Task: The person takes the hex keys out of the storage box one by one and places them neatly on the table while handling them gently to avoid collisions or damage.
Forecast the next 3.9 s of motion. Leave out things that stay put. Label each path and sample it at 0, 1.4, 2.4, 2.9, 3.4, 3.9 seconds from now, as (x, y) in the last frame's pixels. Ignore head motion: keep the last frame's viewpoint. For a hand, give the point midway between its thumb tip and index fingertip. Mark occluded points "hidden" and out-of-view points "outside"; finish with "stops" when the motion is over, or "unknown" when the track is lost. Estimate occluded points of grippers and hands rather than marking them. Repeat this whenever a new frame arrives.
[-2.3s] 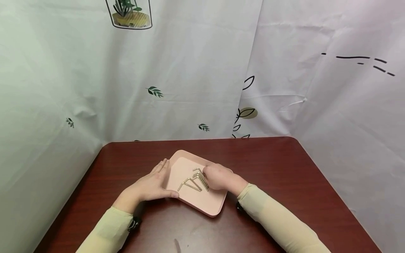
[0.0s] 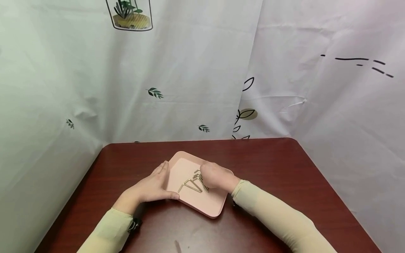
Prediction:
brass-colored L-shaped hex key: (201, 174) (204, 175) (208, 171) (211, 169) (215, 167) (220, 166)
right hand: (203, 179) (206, 180) (209, 177) (211, 175) (214, 173) (219, 171)

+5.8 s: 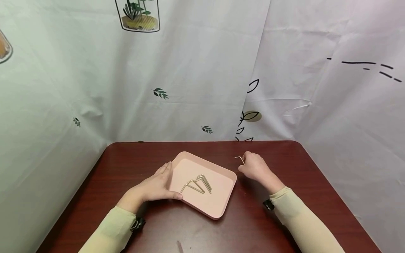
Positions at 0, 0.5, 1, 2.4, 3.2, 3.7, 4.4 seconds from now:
brass-colored L-shaped hex key: (242, 161) (248, 162) (249, 163) (248, 167) stops
right hand: (243, 167) (248, 167) (249, 169) (249, 173) stops

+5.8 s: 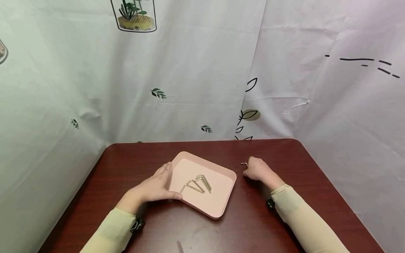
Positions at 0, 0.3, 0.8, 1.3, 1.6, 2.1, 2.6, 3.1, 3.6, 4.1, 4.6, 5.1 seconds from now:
right hand: (247, 174) (248, 172) (246, 166) (240, 159) (236, 159) (229, 160) (224, 163) (218, 165) (214, 171) (211, 171) (210, 174) (208, 176)

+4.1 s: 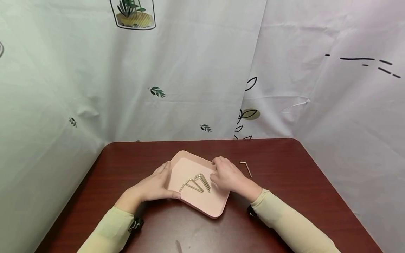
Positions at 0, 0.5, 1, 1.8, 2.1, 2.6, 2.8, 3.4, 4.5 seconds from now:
right hand: (210, 171) (209, 174) (207, 175) (204, 177) (204, 178) (205, 182) stops

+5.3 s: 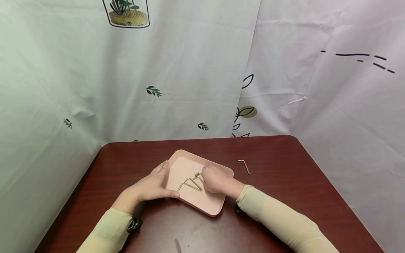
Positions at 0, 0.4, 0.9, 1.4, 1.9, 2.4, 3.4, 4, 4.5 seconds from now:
brass-colored L-shaped hex key: (202, 177) (203, 176) (204, 176) (204, 175) (205, 174) (205, 174) (209, 172) (212, 171) (216, 169)
right hand: (205, 182) (206, 182) (206, 182) (206, 182) (205, 179) (205, 178) (208, 177) (211, 176) (214, 175)

